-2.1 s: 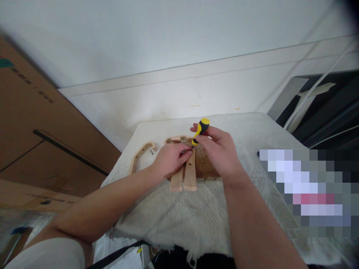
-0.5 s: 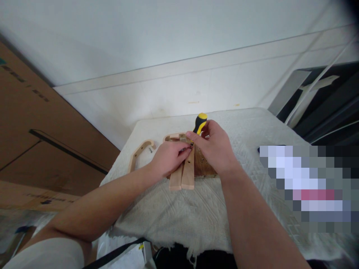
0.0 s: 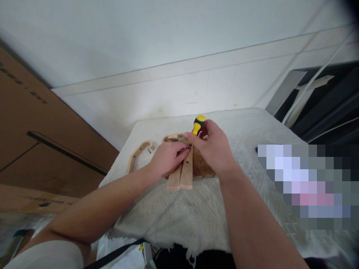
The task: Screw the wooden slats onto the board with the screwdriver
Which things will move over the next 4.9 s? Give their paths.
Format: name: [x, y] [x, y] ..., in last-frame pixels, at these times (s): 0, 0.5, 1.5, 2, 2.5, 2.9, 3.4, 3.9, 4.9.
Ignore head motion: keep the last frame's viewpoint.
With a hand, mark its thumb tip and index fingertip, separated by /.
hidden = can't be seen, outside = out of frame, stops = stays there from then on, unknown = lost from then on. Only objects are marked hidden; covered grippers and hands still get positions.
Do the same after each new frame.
yellow and black screwdriver: [197, 129] [188, 127] [189, 127] [188, 127] [194, 128] [191, 128] [190, 127] [193, 128] [188, 127]

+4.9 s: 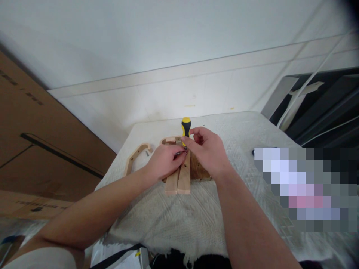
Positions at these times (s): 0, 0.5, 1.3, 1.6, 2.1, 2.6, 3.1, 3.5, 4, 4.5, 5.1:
yellow and black screwdriver: [186, 131] [190, 131] [192, 132] [194, 133] [190, 130] [205, 136] [203, 137] [201, 137] [200, 138] stops
left hand: [184, 154]/[186, 159] [184, 154]/[186, 159] [184, 154]/[186, 159] [184, 154]/[187, 158] [184, 154]/[187, 158] [172, 152]/[179, 152] [176, 167]/[186, 170] [164, 152]/[171, 154] [180, 157]/[185, 158] [185, 159]/[188, 159] [185, 162]/[191, 164]
right hand: [184, 138]/[186, 138] [183, 137]/[186, 135] [184, 136]/[187, 136] [186, 136]/[185, 137] [186, 135]/[190, 142] [205, 128]/[201, 139] [202, 129]/[202, 143] [200, 130]/[201, 143] [199, 131]/[199, 145] stops

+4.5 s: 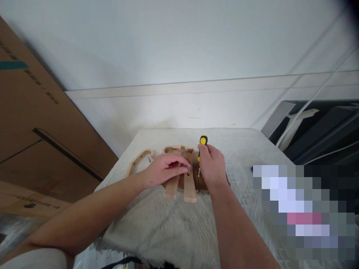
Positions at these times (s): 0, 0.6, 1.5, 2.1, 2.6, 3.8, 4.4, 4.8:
yellow and black screwdriver: [201, 149] [201, 149] [196, 148] [196, 149] [192, 150] [200, 149] stops
left hand: [187, 169]/[190, 169] [188, 172]/[192, 174] [191, 176]/[191, 177] [191, 176]/[189, 178] stops
right hand: [201, 145]/[201, 158] [200, 144]/[201, 157] [189, 150]/[190, 153] [188, 150]/[190, 153] [185, 152]/[188, 156] [193, 148]/[194, 153] stops

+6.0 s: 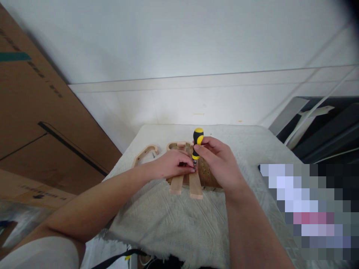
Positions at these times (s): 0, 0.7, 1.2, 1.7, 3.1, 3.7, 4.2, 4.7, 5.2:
yellow and black screwdriver: [197, 144] [200, 146] [198, 145] [195, 145] [199, 146] [201, 146] [201, 146] [207, 149] [202, 146]

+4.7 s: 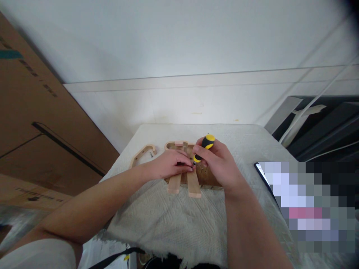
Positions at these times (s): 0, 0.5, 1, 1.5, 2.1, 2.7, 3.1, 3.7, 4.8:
yellow and black screwdriver: [204, 148] [199, 145] [198, 145] [199, 147] [197, 146] [192, 145] [189, 146] [197, 146] [199, 146]
right hand: [192, 148]/[195, 150] [188, 149]/[193, 147] [188, 148]/[196, 144] [194, 151]/[192, 147] [194, 148]/[193, 145] [191, 149]/[192, 145] [192, 151]/[188, 143] [188, 152]/[193, 148] [192, 148]/[189, 147]

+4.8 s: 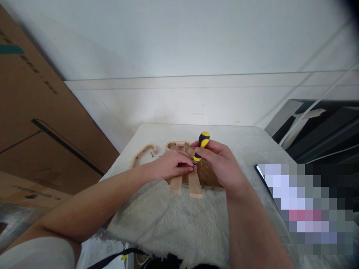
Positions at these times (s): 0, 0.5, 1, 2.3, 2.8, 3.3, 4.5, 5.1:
yellow and black screwdriver: [201, 146] [201, 147] [200, 145] [201, 147] [196, 147] [196, 147] [193, 147] [199, 147]

